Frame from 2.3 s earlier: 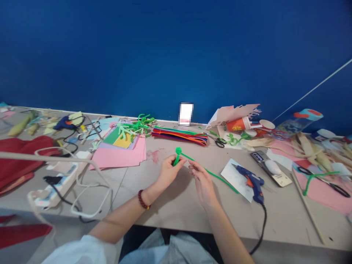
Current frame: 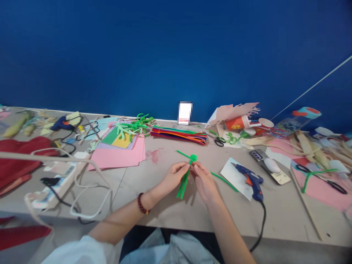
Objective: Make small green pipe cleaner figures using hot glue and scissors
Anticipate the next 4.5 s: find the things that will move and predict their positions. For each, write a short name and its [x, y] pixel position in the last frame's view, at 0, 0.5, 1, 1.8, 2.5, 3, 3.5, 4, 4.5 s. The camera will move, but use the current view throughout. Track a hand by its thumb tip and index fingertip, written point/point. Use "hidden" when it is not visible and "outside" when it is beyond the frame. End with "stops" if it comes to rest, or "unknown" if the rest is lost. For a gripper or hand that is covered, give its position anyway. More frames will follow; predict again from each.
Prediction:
green pipe cleaner figure with round head: [186, 175] [191, 175] [190, 173] [182, 167] [181, 167] [183, 169] [181, 167] stops
blue hot glue gun with orange trigger: [252, 180] [252, 180] [252, 180] [251, 179] [257, 179] [242, 173] [217, 171] [207, 172] [207, 172]
left hand: [191, 165]/[190, 175] [193, 168]/[195, 176] [193, 167]/[193, 172] [187, 160]/[186, 164] [185, 161]/[184, 164] [188, 162]/[189, 165] [186, 161]/[183, 161] stops
right hand: [195, 167]/[192, 165] [193, 167]/[192, 170] [195, 166]/[191, 170] [257, 189]/[263, 196] [256, 183]/[255, 187] [231, 181]/[230, 176] [210, 177]/[206, 174] [199, 178]/[198, 179] [199, 178]/[199, 186]

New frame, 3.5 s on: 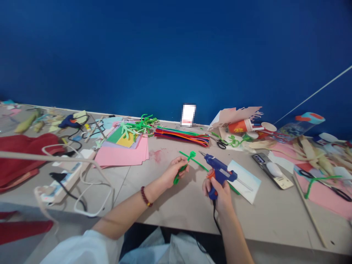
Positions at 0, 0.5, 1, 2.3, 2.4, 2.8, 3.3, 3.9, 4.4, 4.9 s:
blue hot glue gun with orange trigger: [220, 172] [210, 173] [210, 173] [209, 174] [209, 174] [210, 173] [211, 174] [252, 186] [257, 182] [246, 180]
right hand: [212, 178]/[209, 176] [202, 179]/[201, 180] [201, 179]/[201, 187] [201, 180]/[200, 182] [200, 180]/[200, 182] [202, 179]/[201, 181] [204, 178]/[200, 177] [257, 186]/[238, 186] [258, 182]/[252, 191] [250, 181]/[252, 193]

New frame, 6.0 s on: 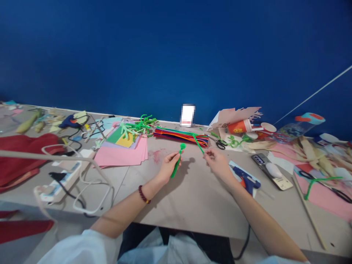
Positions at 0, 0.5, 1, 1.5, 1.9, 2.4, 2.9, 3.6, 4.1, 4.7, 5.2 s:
long green pipe cleaner: [204, 153] [198, 159] [198, 159] [198, 159] [198, 160] [197, 159] [196, 160] [196, 161] [196, 162] stops
right hand: [205, 156]/[204, 156] [191, 156]/[191, 158] [192, 155]/[192, 158] [192, 156]/[193, 157] [192, 156]/[192, 158] [191, 157]/[190, 158] [190, 157]/[189, 158] [190, 158]/[188, 159] [188, 158]/[187, 159] [191, 157]/[190, 159] [191, 158]/[190, 159]

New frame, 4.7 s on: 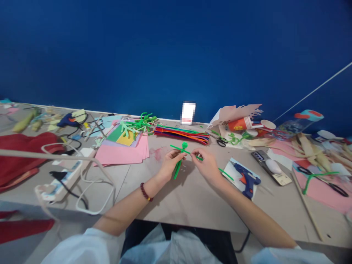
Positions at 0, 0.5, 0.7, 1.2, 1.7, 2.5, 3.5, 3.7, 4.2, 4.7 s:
green pipe cleaner figure with round head: [180, 160] [179, 160] [178, 160] [176, 158] [174, 157] [171, 154] [173, 154] [172, 154] [170, 153] [175, 156]
long green pipe cleaner: [201, 158] [201, 160] [200, 161] [200, 158] [198, 159] [191, 153] [194, 153] [194, 154] [190, 149] [201, 151]
small black-handled scissors: [220, 140] [220, 140] [220, 140] [220, 140] [220, 140] [220, 139] [226, 131] [227, 129] [190, 176] [185, 166]
left hand: [185, 153]/[184, 153] [183, 152]/[181, 154] [183, 151]/[180, 154] [180, 149]/[178, 153] [178, 147]/[176, 151] [174, 145]/[173, 149] [175, 145]/[174, 149] [175, 145]/[174, 149] [172, 144]/[172, 149] [177, 147]/[175, 151]
right hand: [192, 155]/[191, 156] [192, 155]/[191, 157] [191, 156]/[189, 156] [192, 155]/[189, 155] [198, 150]/[196, 152] [224, 141]/[223, 140] unknown

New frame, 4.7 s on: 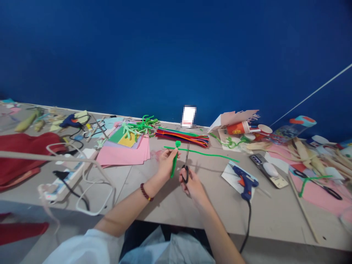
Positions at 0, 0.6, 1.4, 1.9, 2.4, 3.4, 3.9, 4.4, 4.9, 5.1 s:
long green pipe cleaner: [201, 153] [195, 156] [195, 156] [192, 154] [189, 155] [192, 154] [194, 154] [198, 155] stops
small black-handled scissors: [186, 167] [186, 168] [188, 169] [188, 168] [186, 169] [190, 168] [190, 168] [195, 167] [197, 172] [192, 175]
left hand: [178, 149]/[176, 153] [179, 150]/[177, 154] [180, 151]/[178, 155] [180, 152]/[178, 157] [179, 152]/[177, 157] [181, 153]/[179, 159] [182, 153]/[179, 160] [179, 151]/[177, 155] stops
right hand: [182, 167]/[181, 174] [182, 167]/[184, 176] [182, 170]/[185, 179] [182, 170]/[185, 179] [180, 171]/[184, 182] [187, 168]/[186, 178] [187, 168]/[188, 180] [190, 168]/[188, 176] [196, 176]/[198, 177] [194, 180]/[196, 181]

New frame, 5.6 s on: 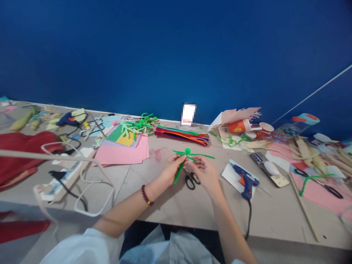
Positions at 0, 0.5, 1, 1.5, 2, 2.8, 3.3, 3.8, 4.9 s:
green pipe cleaner figure with round head: [182, 164] [186, 166] [186, 169] [188, 168] [187, 167] [184, 164] [183, 164] [183, 163] [178, 157]
left hand: [187, 157]/[185, 158] [191, 160]/[189, 160] [192, 162]/[189, 162] [191, 160]/[188, 158] [191, 160]/[189, 160] [188, 157]/[185, 157] [188, 158]/[184, 153] [186, 155]/[183, 155] [181, 151]/[178, 150]
right hand: [191, 163]/[192, 159] [196, 160]/[194, 162] [198, 159]/[196, 166] [198, 159]/[197, 166] [197, 159]/[196, 164] [196, 160]/[195, 160] [197, 160]/[196, 161] [204, 159]/[201, 157] [202, 153]/[201, 153]

